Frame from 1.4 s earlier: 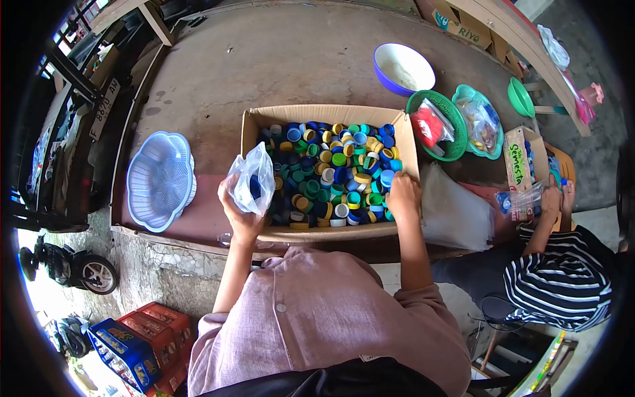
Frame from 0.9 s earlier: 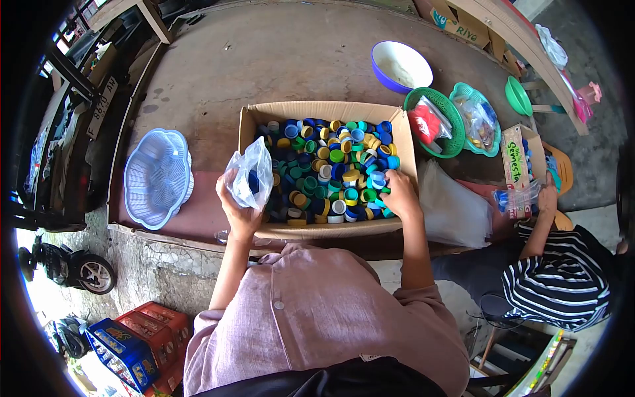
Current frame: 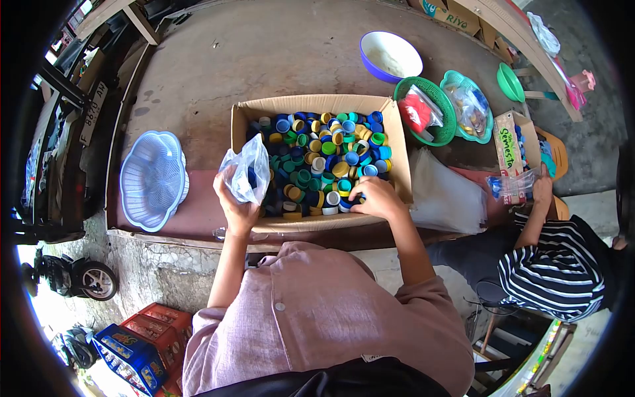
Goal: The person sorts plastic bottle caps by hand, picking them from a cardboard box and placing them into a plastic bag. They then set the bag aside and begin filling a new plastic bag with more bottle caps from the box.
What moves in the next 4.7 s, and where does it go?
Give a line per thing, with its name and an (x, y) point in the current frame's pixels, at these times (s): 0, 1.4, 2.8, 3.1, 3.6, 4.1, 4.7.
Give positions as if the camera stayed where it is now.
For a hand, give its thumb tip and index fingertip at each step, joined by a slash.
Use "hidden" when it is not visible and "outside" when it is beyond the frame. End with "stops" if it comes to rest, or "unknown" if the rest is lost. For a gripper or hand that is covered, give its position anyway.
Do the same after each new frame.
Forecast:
blue bottle cap: hidden hidden (368, 190) (265, 186) hidden hidden hidden
left hand: (261, 181)/(226, 165) (263, 186)/(218, 171) (263, 188)/(225, 171) (268, 195)/(225, 171) (260, 186)/(224, 170) stops
right hand: (354, 205)/(353, 196) (353, 198)/(356, 194) (366, 198)/(373, 184) (268, 198)/(275, 174) (263, 179)/(263, 175) (306, 178)/(307, 166) (332, 171)/(326, 165)

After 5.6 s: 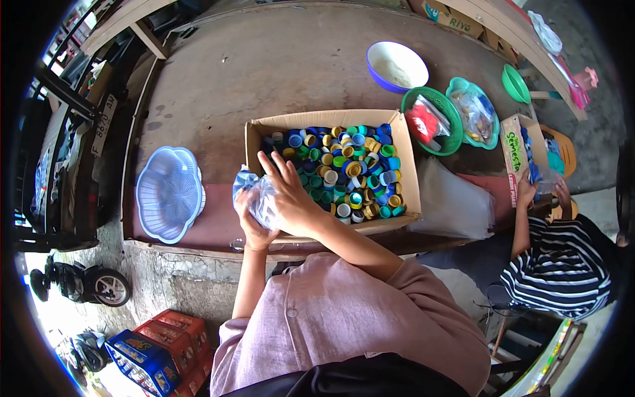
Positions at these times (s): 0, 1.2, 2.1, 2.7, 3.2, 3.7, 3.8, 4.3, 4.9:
clear plastic bag of blue caps: (257, 198) (261, 197) (260, 197) (261, 197) (260, 197) (245, 194) (244, 195) (246, 198) (249, 197)
blue bottle cap: hidden hidden (378, 180) (365, 173) (370, 163) hidden hidden hidden hidden
left hand: (287, 211)/(250, 190) (280, 204)/(242, 188) (281, 204)/(242, 187) (281, 204)/(243, 187) (281, 204)/(242, 187) (265, 206)/(225, 189) (259, 205)/(226, 185) (268, 195)/(221, 194) (273, 195)/(224, 190)
right hand: (272, 205)/(274, 201) (368, 189)/(378, 175) (367, 182)/(375, 171) (350, 176)/(358, 165) (377, 143)/(363, 153) (256, 223)/(244, 194) (255, 229)/(244, 199) (382, 178)/(380, 174) (335, 215)/(332, 198)

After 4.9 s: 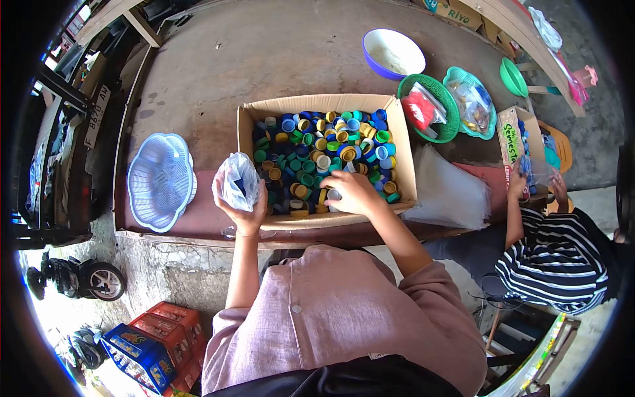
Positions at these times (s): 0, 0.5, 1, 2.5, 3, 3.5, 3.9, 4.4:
clear plastic bag of blue caps: (240, 182) hidden hidden hidden (213, 172) (290, 175) (386, 181) (408, 195)
right hand: (329, 201)/(326, 184) (323, 196)/(321, 188) (319, 198)/(314, 182) (340, 194)/(330, 192) (310, 187)/(313, 157) (303, 167)/(300, 156) (400, 166)/(395, 145) (415, 185)/(418, 171)

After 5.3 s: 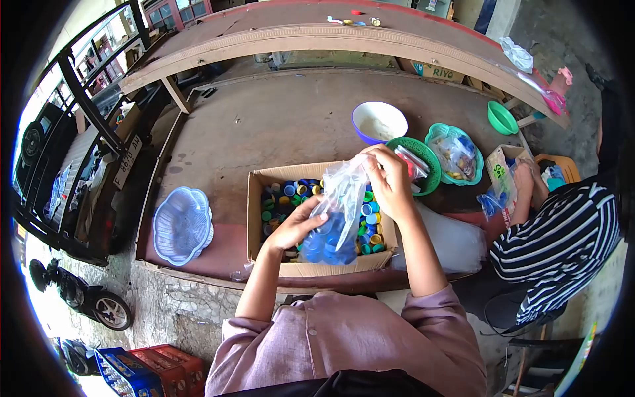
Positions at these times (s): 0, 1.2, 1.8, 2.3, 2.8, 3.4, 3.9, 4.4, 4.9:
clear plastic bag of blue caps: (335, 218) (322, 232) (329, 236) (330, 231) (333, 237) (338, 241) (324, 216) (315, 207) (322, 208)
left hand: (324, 207)/(335, 203) (314, 232)/(314, 223) (309, 244)/(312, 235) (302, 240)/(304, 229) (302, 245)/(308, 233) (304, 253)/(313, 241) (298, 229)/(297, 224) (293, 214)/(305, 218) (304, 200)/(305, 199)
right hand: (360, 161)/(359, 160) (364, 232)/(364, 204) (368, 217)/(371, 211) (360, 240)/(359, 210) (356, 242)/(351, 231) (384, 223)/(388, 209) (350, 235)/(362, 197) (332, 223)/(329, 223) (345, 198)/(343, 191)

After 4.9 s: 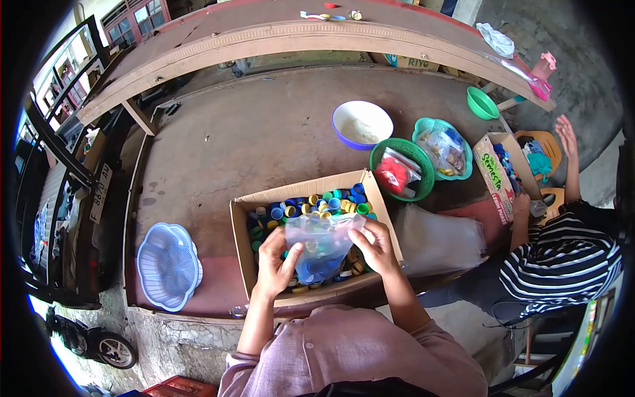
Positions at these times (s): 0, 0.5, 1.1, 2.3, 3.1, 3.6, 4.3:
clear plastic bag of blue caps: (322, 246) (310, 262) (305, 254) (311, 213) (313, 221) (312, 228) (311, 234)
left hand: (301, 240)/(300, 236) (266, 246)/(263, 251) (265, 267)/(250, 235) (297, 226)/(304, 232) (305, 227)/(294, 214) (294, 221)/(302, 218) (285, 220)/(271, 201)
right hand: (348, 231)/(344, 224) (385, 236)/(386, 227) (327, 268)/(323, 258) (328, 220)/(325, 219) (322, 220)/(325, 209) (327, 214)/(326, 216) (337, 211)/(343, 201)

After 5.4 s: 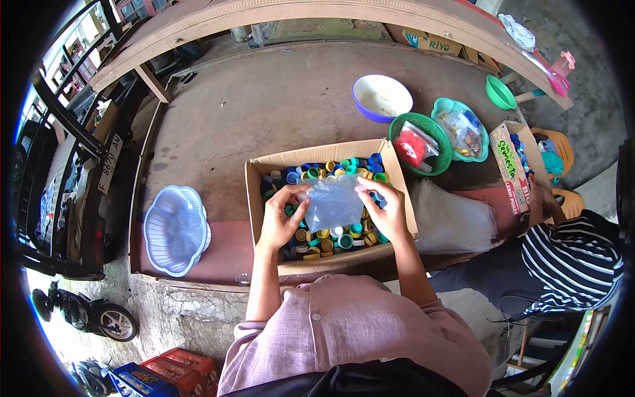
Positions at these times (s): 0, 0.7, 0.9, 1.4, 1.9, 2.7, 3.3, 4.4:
left hand: (306, 198)/(306, 188) (302, 197)/(295, 190) (301, 196)/(294, 195) (309, 208)/(305, 198) (306, 205)/(304, 201) (306, 205)/(306, 200) (311, 210)/(310, 206) (310, 214)/(310, 206)
right hand: (361, 192)/(361, 179) (361, 192)/(368, 182) (360, 192)/(366, 187) (358, 201)/(358, 192) (359, 197)/(361, 193) (356, 200)/(357, 196) (355, 204)/(354, 200) (354, 207)/(353, 202)

